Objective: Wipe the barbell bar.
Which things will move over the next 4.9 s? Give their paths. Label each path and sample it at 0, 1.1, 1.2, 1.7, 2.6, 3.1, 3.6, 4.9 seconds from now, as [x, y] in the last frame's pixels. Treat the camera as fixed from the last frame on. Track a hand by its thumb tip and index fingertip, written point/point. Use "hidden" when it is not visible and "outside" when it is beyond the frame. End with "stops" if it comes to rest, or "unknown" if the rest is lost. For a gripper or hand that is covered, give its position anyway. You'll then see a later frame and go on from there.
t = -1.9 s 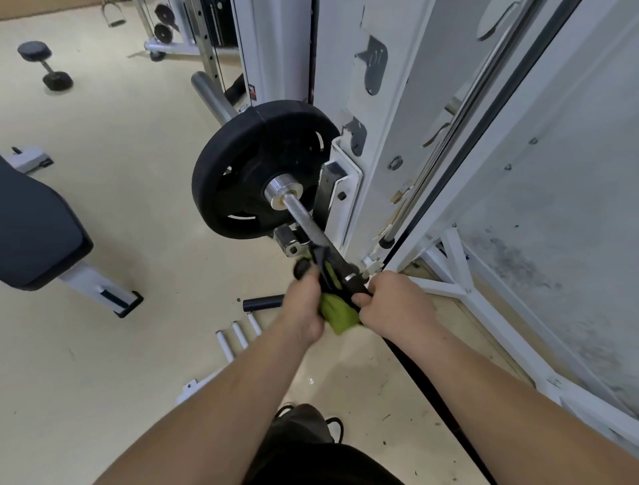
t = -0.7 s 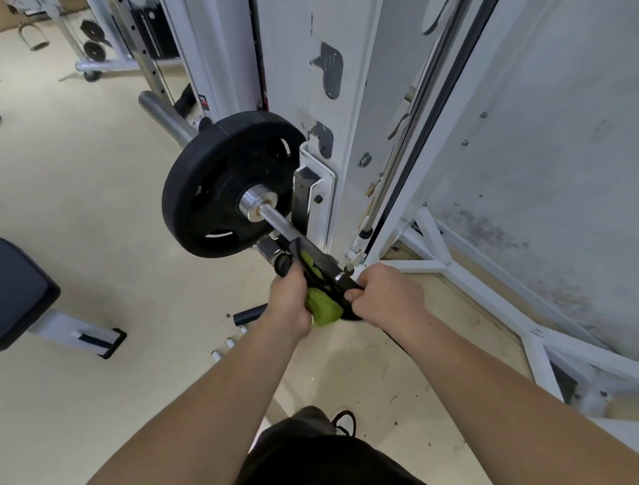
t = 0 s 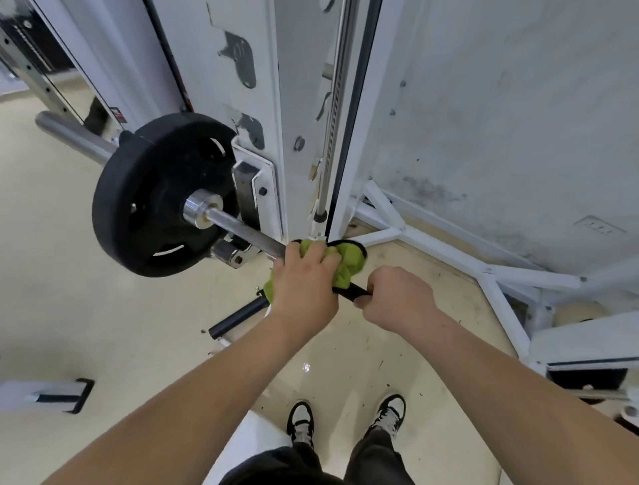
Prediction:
green and black cleaning cloth: [329, 262] [329, 267] [329, 267] [320, 255] [301, 289] [311, 292] [320, 307] [336, 272]
left hand: [320, 287]/[329, 265] [312, 290]/[326, 266] [302, 279]/[317, 254] [310, 293]/[311, 260] [275, 272]/[270, 265] [306, 276]/[318, 272] [311, 291]/[317, 285] [339, 286]/[334, 266]
right hand: [361, 296]/[375, 299] [338, 292]/[357, 289] [335, 290]/[353, 291] [342, 289]/[351, 285] [343, 287]/[350, 286] [342, 286]/[350, 287] [338, 282]/[348, 284] [418, 331]/[429, 320]

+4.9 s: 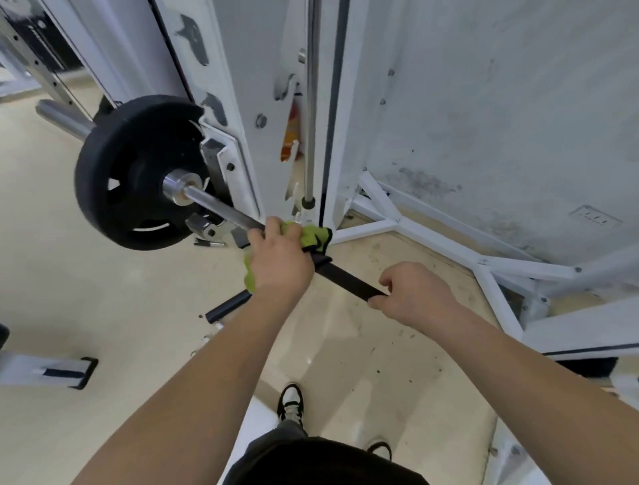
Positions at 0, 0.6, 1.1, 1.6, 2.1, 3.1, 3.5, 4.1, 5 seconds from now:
green and black cleaning cloth: [300, 244] [356, 290] [369, 295] [304, 241] [296, 279] [349, 302] [379, 323] [303, 267] [328, 255]
left hand: [301, 257]/[298, 239] [341, 288]/[352, 266] [350, 283]/[353, 263] [300, 270]/[298, 246] [280, 272]/[284, 273] [329, 288]/[332, 281] [358, 304]/[362, 296] [309, 268]/[312, 267] [380, 288]/[374, 288]
right hand: [370, 296]/[384, 288] [388, 300]/[390, 305] [437, 309]/[421, 308] [394, 297]/[390, 289] [362, 290]/[360, 284] [382, 298]/[373, 296] [392, 298]/[383, 295] [372, 298]/[382, 299] [382, 296]/[382, 298]

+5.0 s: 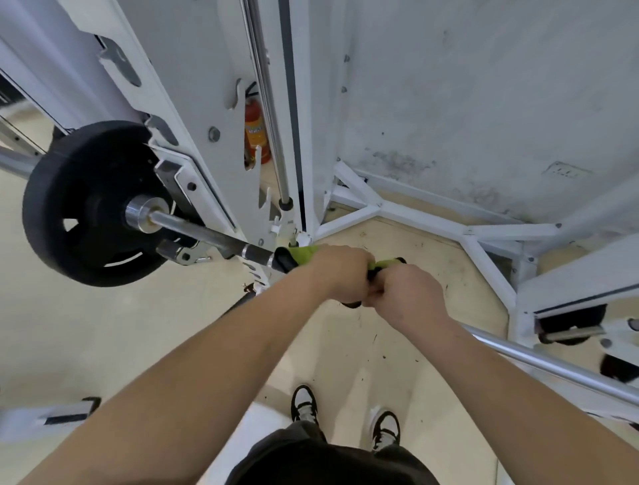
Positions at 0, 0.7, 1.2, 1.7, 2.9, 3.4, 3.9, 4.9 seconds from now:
green and black cleaning cloth: [310, 260] [326, 257] [344, 269] [399, 343] outside outside outside outside
left hand: [367, 285]/[361, 285] [314, 265]/[315, 260] [333, 276]/[333, 273] [386, 354]/[385, 356] outside outside outside outside
right hand: [371, 293]/[371, 295] [382, 281]/[389, 278] [435, 274]/[433, 301] [474, 303]/[470, 342] outside outside outside outside

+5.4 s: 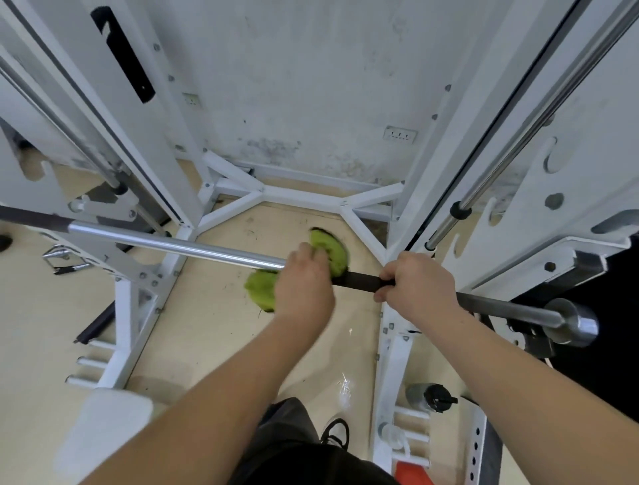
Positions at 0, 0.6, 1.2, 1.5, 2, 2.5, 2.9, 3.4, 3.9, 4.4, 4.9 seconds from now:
green and black cleaning cloth: [312, 260] [341, 292] [359, 269] [352, 287] [359, 282] [382, 306] [368, 298] [327, 276] [309, 276] [344, 274] [339, 277]
left hand: [317, 278]/[320, 265] [322, 275]/[323, 260] [362, 281]/[368, 270] [331, 279]/[334, 268] [343, 282]/[342, 273] [357, 283]/[359, 277] [400, 272]/[384, 275] [358, 265]/[353, 265] [344, 263]/[360, 270] [357, 276]/[371, 281] [346, 262]/[335, 260]
right hand: [376, 287]/[379, 281] [375, 293]/[383, 285] [424, 287]/[429, 291] [424, 289]/[428, 292] [423, 287]/[429, 293] [423, 287]/[429, 294] [425, 285]/[430, 291] [410, 296]/[415, 291] [418, 297]/[427, 285] stops

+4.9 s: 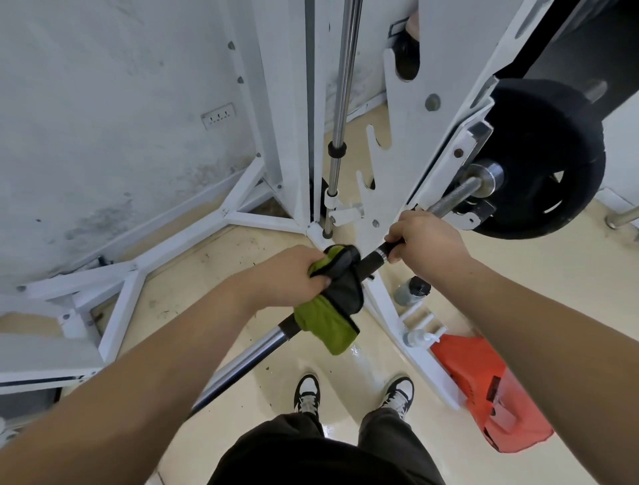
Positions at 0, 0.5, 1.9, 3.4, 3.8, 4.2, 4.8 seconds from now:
green and black cleaning cloth: [332, 298] [322, 308] [366, 261] [361, 329] [407, 293] [407, 289] [370, 326]
left hand: [324, 280]/[314, 287] [318, 287]/[316, 292] [392, 272]/[388, 255] [320, 333]/[304, 317] [361, 293]/[356, 282] [360, 297]/[353, 285] [339, 312]/[322, 297]
right hand: [395, 252]/[389, 238] [396, 252]/[390, 239] [413, 239]/[407, 244] [386, 249]/[390, 245] stops

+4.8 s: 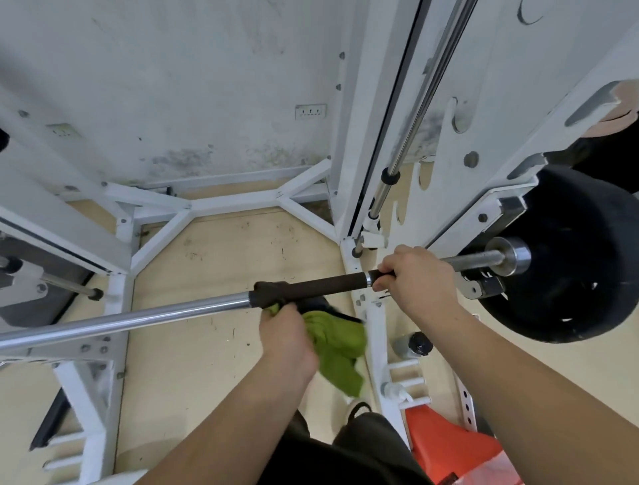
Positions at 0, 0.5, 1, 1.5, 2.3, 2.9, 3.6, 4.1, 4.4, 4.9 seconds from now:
green and black cleaning cloth: [326, 334] [353, 335] [410, 272] [454, 252] [387, 280] [399, 276] [434, 265] [453, 265] [460, 269] [458, 270]
left hand: [305, 307]/[298, 288] [323, 308]/[313, 297] [393, 244]/[392, 231] [455, 289]/[473, 259] [368, 274]/[375, 265] [374, 293]/[390, 273] [433, 282]/[458, 265] [483, 272]/[497, 257] [450, 293]/[467, 272] [448, 284]/[462, 264]
right hand: [375, 275]/[382, 273] [405, 275]/[393, 278] [547, 240]/[554, 222] [582, 225]/[613, 190] [585, 237]/[610, 194] [580, 231]/[615, 186] [577, 234]/[608, 188] [576, 238]/[605, 190] [572, 245]/[605, 197] [572, 246]/[607, 194]

